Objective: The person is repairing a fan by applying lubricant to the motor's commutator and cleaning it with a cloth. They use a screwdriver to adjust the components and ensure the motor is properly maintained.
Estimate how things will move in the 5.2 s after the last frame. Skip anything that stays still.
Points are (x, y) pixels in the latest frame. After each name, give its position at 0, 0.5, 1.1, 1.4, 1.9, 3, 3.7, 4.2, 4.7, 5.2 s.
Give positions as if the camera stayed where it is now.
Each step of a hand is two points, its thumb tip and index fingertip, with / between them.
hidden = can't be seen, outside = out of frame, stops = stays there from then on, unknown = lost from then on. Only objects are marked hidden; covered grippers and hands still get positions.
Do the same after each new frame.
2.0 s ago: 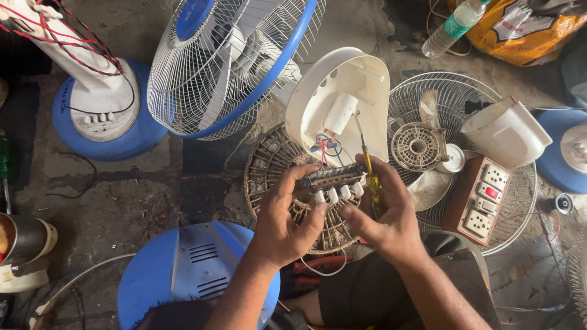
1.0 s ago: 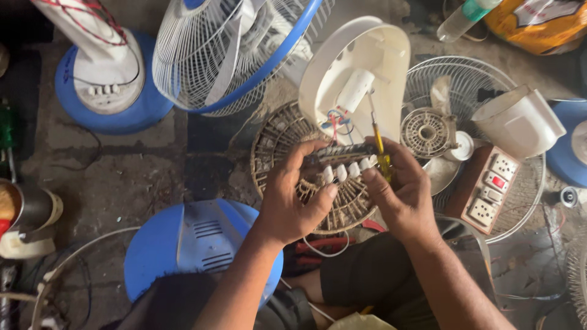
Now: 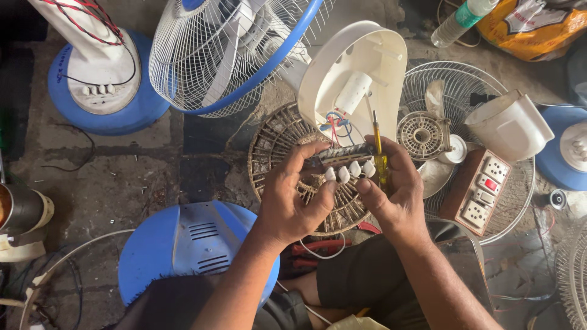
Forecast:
push-button fan switch assembly: (343, 159) (343, 164) (339, 156) (347, 146) (347, 146) (347, 146) (347, 146) (362, 151) (370, 127) (361, 84)
small yellow screwdriver: (379, 147) (378, 148) (406, 168) (346, 254) (334, 299) hidden (361, 317) (361, 317) hidden hidden
dark brown cloth: (174, 303) (174, 303) (174, 303) (174, 303) (174, 303) (224, 299) outside (304, 305) (273, 288) (273, 288)
left hand: (332, 184)/(325, 145) (328, 193)/(328, 148) (328, 186)/(315, 141) (295, 193)/(259, 143) outside (290, 327)/(290, 318) (360, 196)/(353, 185) (348, 164)/(349, 155) (371, 158)/(361, 121) (362, 116)/(356, 87)
right hand: (362, 185)/(372, 142) (343, 185)/(371, 147) (407, 185)/(397, 162) (351, 270)/(348, 257) (342, 290)/(328, 294) outside (397, 155)/(389, 129) (388, 138)/(380, 138) (411, 109)/(403, 106) (393, 74)/(387, 63)

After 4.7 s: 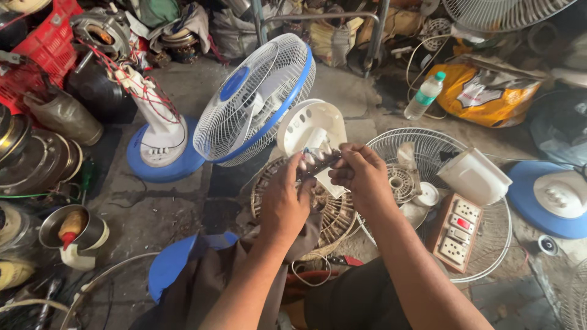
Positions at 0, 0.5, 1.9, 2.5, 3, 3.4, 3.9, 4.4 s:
push-button fan switch assembly: (320, 163) (311, 134) (310, 129) (308, 130) (311, 119) stops
dark brown cloth: (225, 280) (225, 280) (225, 280) (225, 280) (181, 308) (284, 235) stops
left hand: (313, 180)/(299, 151) (303, 150)/(298, 132) (306, 143)/(286, 127) (301, 147)/(284, 130) (260, 258)/(235, 231) (92, 302)/(75, 297) (134, 235)/(137, 237) (142, 233)/(143, 236)
right hand: (349, 151)/(345, 150) (334, 128)/(332, 122) (324, 132)/(338, 120) (321, 131)/(329, 122) (332, 154)/(336, 149) (282, 305)/(275, 280) (319, 294)/(319, 287) (309, 292)/(309, 285)

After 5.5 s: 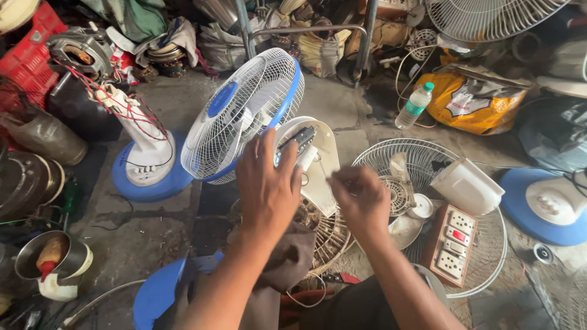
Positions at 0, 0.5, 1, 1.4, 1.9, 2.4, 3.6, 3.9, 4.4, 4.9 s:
left hand: (301, 176)/(292, 148) (294, 150)/(283, 132) (293, 148)/(284, 133) (290, 150)/(283, 133) (282, 156)/(281, 135) stops
right hand: (332, 182)/(339, 177) (319, 139)/(322, 132) (315, 133)/(317, 126) (315, 130)/(317, 126) (315, 130)/(318, 129) (315, 126)/(320, 125) stops

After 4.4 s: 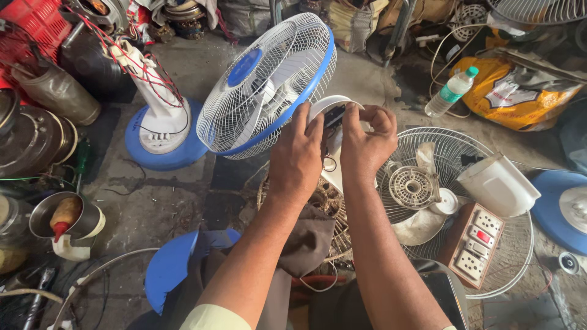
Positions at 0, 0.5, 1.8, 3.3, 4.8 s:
blue and white table fan with open housing: (283, 95) (283, 95) (283, 95) (264, 98) (287, 96)
left hand: (313, 138)/(317, 114) (313, 136)/(316, 114) (300, 151)/(295, 123) (175, 178)/(172, 174) (313, 154)/(296, 124)
right hand: (354, 105)/(359, 113) (353, 107)/(355, 115) (352, 112)/(354, 107) (327, 165)/(325, 158) (311, 142)/(313, 135)

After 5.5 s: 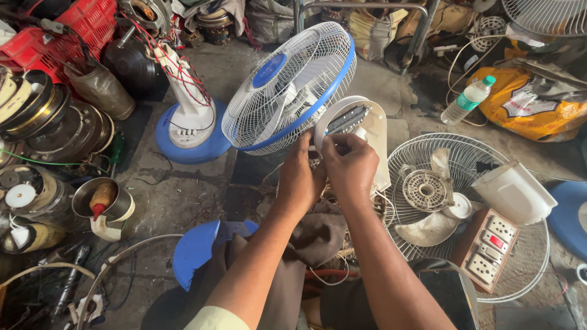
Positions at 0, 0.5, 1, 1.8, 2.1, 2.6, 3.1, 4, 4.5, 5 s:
small yellow screwdriver: hidden outside outside outside outside outside outside (388, 211) (351, 172) (344, 167)
blue and white table fan with open housing: (305, 101) (273, 155) (280, 136) (297, 100) (297, 99) (297, 101) (307, 108) (304, 111) (300, 112) (295, 111)
left hand: (326, 162)/(311, 129) (318, 169)/(316, 141) (318, 163)/(315, 131) (317, 167)/(310, 127) (319, 170)/(309, 127) (319, 165)/(311, 129) (342, 148)/(317, 123) (337, 139)/(322, 123) (336, 140)/(327, 130) (334, 139)/(323, 128)

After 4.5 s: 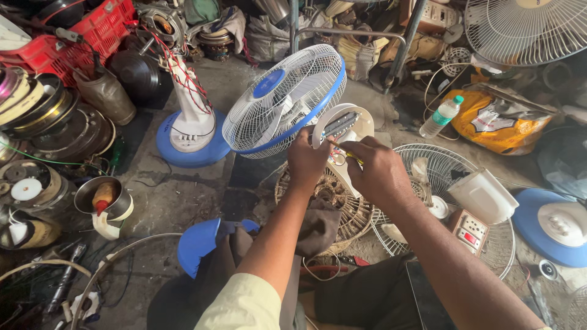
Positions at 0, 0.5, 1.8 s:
small yellow screwdriver: (349, 154) (343, 150) (331, 144)
right hand: (351, 160)/(342, 145) (350, 157)/(338, 141) (342, 149)/(331, 138)

